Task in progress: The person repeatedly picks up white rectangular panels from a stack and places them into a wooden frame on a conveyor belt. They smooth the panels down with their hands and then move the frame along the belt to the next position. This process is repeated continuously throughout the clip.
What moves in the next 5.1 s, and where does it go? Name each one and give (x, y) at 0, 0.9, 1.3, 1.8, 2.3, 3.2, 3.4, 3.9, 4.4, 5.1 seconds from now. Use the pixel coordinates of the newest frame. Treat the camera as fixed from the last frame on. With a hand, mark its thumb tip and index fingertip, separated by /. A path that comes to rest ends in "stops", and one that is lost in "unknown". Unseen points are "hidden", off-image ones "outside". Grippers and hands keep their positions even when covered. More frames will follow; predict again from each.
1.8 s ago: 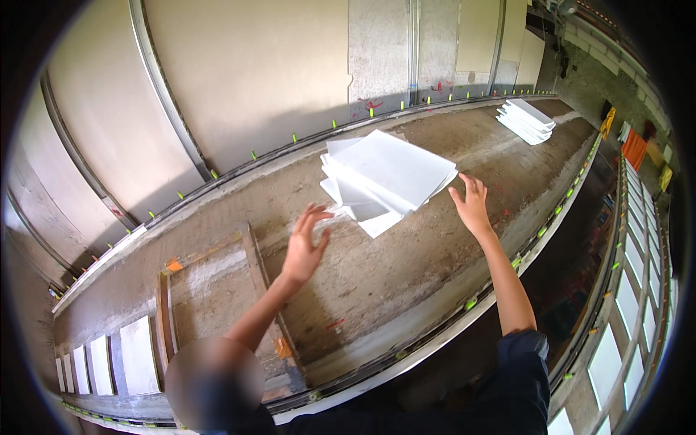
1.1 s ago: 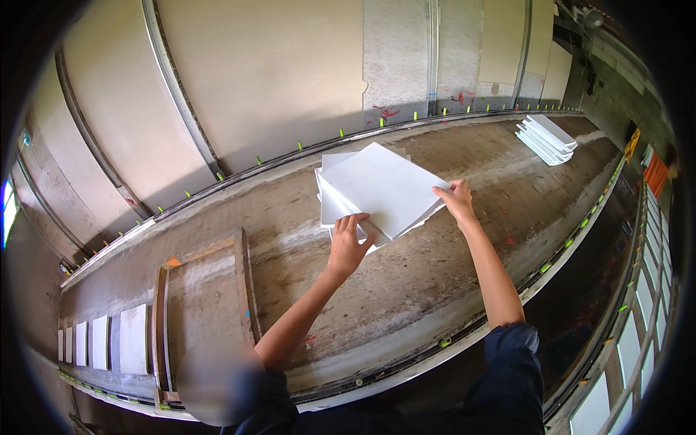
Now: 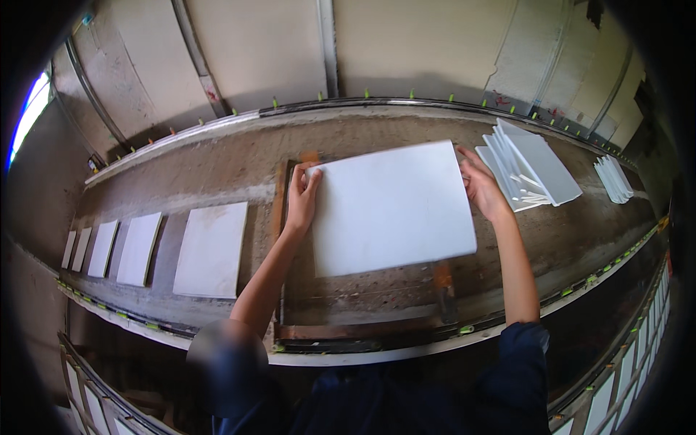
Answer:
white rectangular panel: (391, 209) (354, 236) (342, 242) stops
left hand: (317, 170)/(318, 167) (288, 231)/(292, 220) (299, 237)/(296, 229) (303, 239)/(298, 233) (303, 241)/(300, 235) (300, 241)/(299, 239) (309, 245)/(297, 234) (340, 274)/(329, 239) (340, 233)/(330, 205) (362, 293)/(360, 255)
right hand: (465, 159)/(454, 150) (384, 221)/(396, 207) (373, 231)/(387, 214) (370, 232)/(385, 216) (369, 233)/(385, 217) (365, 235)/(382, 215) (364, 236)/(382, 217) (345, 262)/(345, 236) (354, 209)/(359, 189) (368, 266)/(360, 246)

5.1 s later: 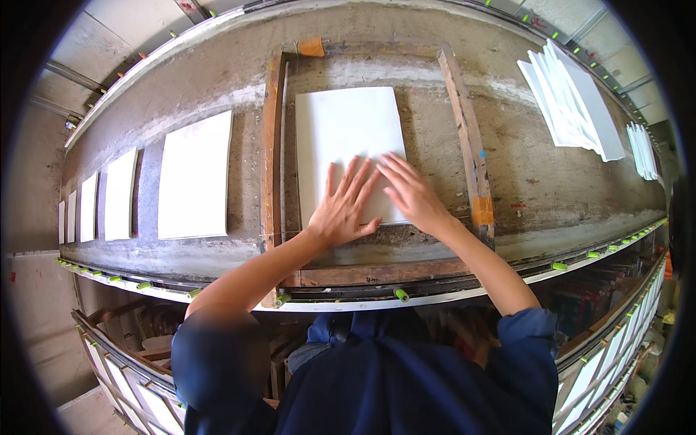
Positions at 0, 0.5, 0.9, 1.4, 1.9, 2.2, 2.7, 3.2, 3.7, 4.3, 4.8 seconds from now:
wooden frame: (373, 163) (373, 163) (373, 163) (377, 159) (398, 141) (469, 137) (486, 145) (500, 154) (501, 163) (505, 154) (505, 154)
left hand: (382, 219)/(380, 171) (397, 223)/(384, 178) (400, 220)/(406, 179) (292, 174)/(273, 131) (279, 154)/(270, 100) (379, 141)/(382, 94) (418, 161)/(417, 122) (433, 176)/(432, 143) (444, 157)/(438, 126) (537, 123)/(533, 107) (541, 118)/(531, 109)
right hand: (390, 185)/(380, 160) (422, 222)/(415, 187) (420, 219)/(411, 191) (467, 181)/(489, 149) (496, 165)/(513, 130) (534, 168)/(548, 141) (541, 172)/(552, 147) (551, 176)/(560, 151) (555, 175)/(559, 158) (584, 160)/(580, 157) (587, 127)/(575, 124)

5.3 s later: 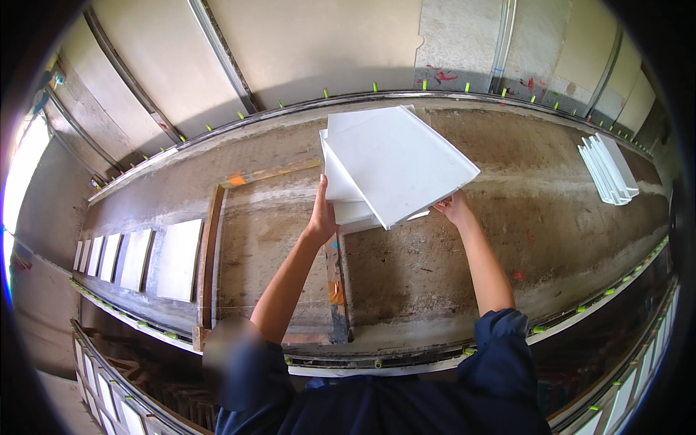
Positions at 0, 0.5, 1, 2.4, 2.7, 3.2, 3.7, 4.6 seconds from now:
stack of white panels: (391, 169) (395, 169) (393, 170) (176, 192) (177, 199) (178, 207) (163, 215) (163, 215)
white rectangular panel: hidden hidden hidden (362, 183) (362, 183) (362, 183) (362, 183) (388, 181)
left hand: (319, 177)/(343, 181) (324, 180)/(351, 180) (312, 185)/(341, 178) (140, 224)/(160, 214) (141, 228)/(160, 220) (142, 234)/(159, 227) (127, 257)/(123, 244) (220, 261)/(205, 249)
right hand: (448, 180)/(440, 182) (442, 181)/(437, 175) (440, 182)/(440, 176) (215, 185)/(232, 181) (217, 197)/(233, 194) (215, 209)/(228, 204) (271, 231)/(283, 210) (398, 206)/(431, 188)

